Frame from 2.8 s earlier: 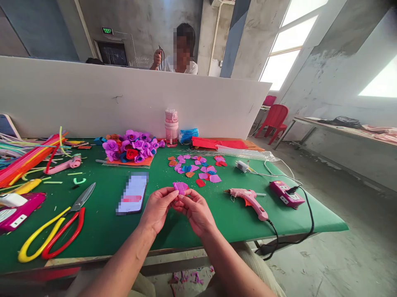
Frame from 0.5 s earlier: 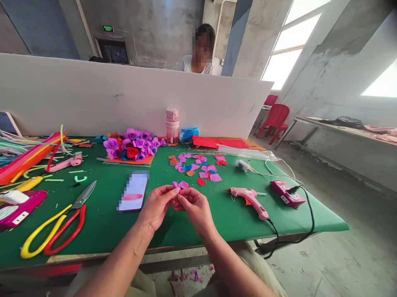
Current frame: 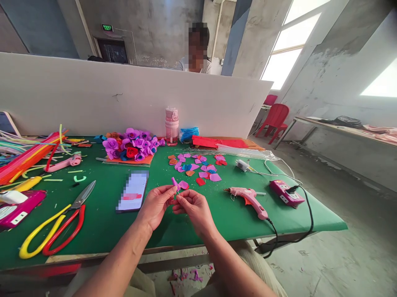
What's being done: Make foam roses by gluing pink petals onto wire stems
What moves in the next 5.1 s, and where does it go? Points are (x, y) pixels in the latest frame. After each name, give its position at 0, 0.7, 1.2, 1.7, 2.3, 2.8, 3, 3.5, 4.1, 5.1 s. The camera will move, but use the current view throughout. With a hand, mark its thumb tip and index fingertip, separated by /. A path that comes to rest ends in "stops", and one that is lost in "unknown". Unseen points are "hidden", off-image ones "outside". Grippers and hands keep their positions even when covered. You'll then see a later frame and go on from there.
wire stem with pink foam petal: (176, 186) (175, 185) (179, 189) (190, 189) (186, 191) (190, 202) (182, 201) (178, 201) stops
pink hot glue gun: (249, 197) (249, 197) (249, 197) (249, 197) (249, 197) (249, 197) (237, 192) (197, 210) (197, 214) (199, 214)
left hand: (179, 188)/(179, 190) (180, 190)/(179, 192) (185, 195)/(180, 198) (191, 202)/(189, 199) (189, 199)/(186, 200) (194, 214)/(191, 213) (185, 209)/(181, 209) (181, 208)/(178, 208) stops
right hand: (176, 195)/(178, 199) (182, 194)/(182, 195) (190, 187)/(188, 190) (189, 188)/(189, 193) (248, 181)/(245, 183) (251, 203)/(255, 204) (238, 201)/(238, 196) (204, 212)/(204, 215) (205, 217)/(205, 221) (207, 218)/(207, 222)

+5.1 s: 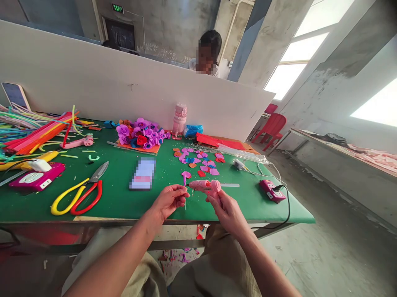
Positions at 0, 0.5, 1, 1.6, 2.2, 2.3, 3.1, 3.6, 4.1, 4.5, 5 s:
wire stem with pink foam petal: (185, 185) (185, 185) (186, 185) (185, 184) (185, 185) (185, 185) (187, 185) (195, 181) (182, 169) (184, 170) (190, 174)
pink hot glue gun: (209, 188) (209, 188) (209, 188) (209, 188) (209, 188) (208, 188) (242, 187) (238, 185) (242, 187) stops
left hand: (187, 190)/(185, 190) (187, 190)/(185, 189) (187, 190)/(185, 190) (187, 191)/(185, 190) (187, 191)/(185, 190) (188, 190)/(185, 190) (192, 191)/(187, 193) (198, 187)/(193, 189) (185, 174)/(182, 176) (187, 176)/(184, 178) (191, 179)/(188, 183)
right hand: (210, 197)/(209, 200) (210, 197)/(209, 201) (209, 196)/(209, 202) (210, 197)/(209, 201) (209, 197)/(210, 202) (210, 196)/(210, 201) (240, 187)/(240, 193) (236, 177)/(237, 183) (197, 183)/(196, 189) (193, 171)/(188, 172) (191, 173)/(186, 175)

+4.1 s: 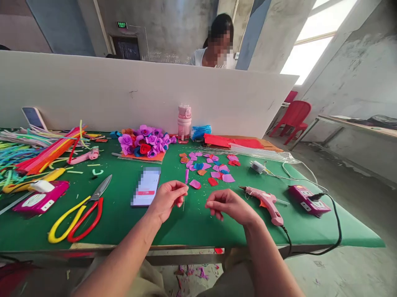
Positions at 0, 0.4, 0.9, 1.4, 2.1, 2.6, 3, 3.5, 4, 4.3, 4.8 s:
wire stem with pink foam petal: (186, 181) (189, 184) (196, 188) (197, 189) (188, 185) (184, 188) (186, 188) (187, 187) (187, 187) (188, 187) (194, 183)
left hand: (190, 189)/(187, 190) (193, 191)/(189, 193) (198, 196)/(195, 199) (199, 197)/(195, 201) (186, 185)/(187, 188) (186, 187)/(186, 190) (185, 185)/(187, 191) (190, 190)/(189, 190) (189, 189)/(189, 191) (189, 188)/(189, 191) (180, 188)/(194, 184)
right hand: (206, 200)/(206, 206) (201, 183)/(194, 184) (198, 188)/(192, 190) (199, 188)/(194, 193) (190, 198)/(192, 204) (188, 201)/(186, 206) (189, 201)/(186, 206) (191, 201)/(188, 206) (191, 201)/(189, 205) (191, 200)/(189, 205) (196, 195)/(194, 198)

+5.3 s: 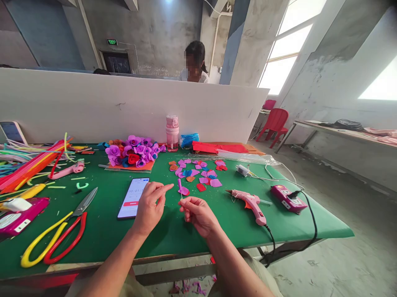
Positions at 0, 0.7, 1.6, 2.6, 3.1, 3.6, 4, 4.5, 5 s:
left hand: (164, 192)/(176, 185) (165, 195)/(181, 191) (176, 193)/(174, 200) (175, 193)/(182, 197) (177, 196)/(178, 198) (173, 192)/(170, 201) (177, 196)/(178, 196) (175, 191)/(169, 206) (181, 197)/(181, 202)

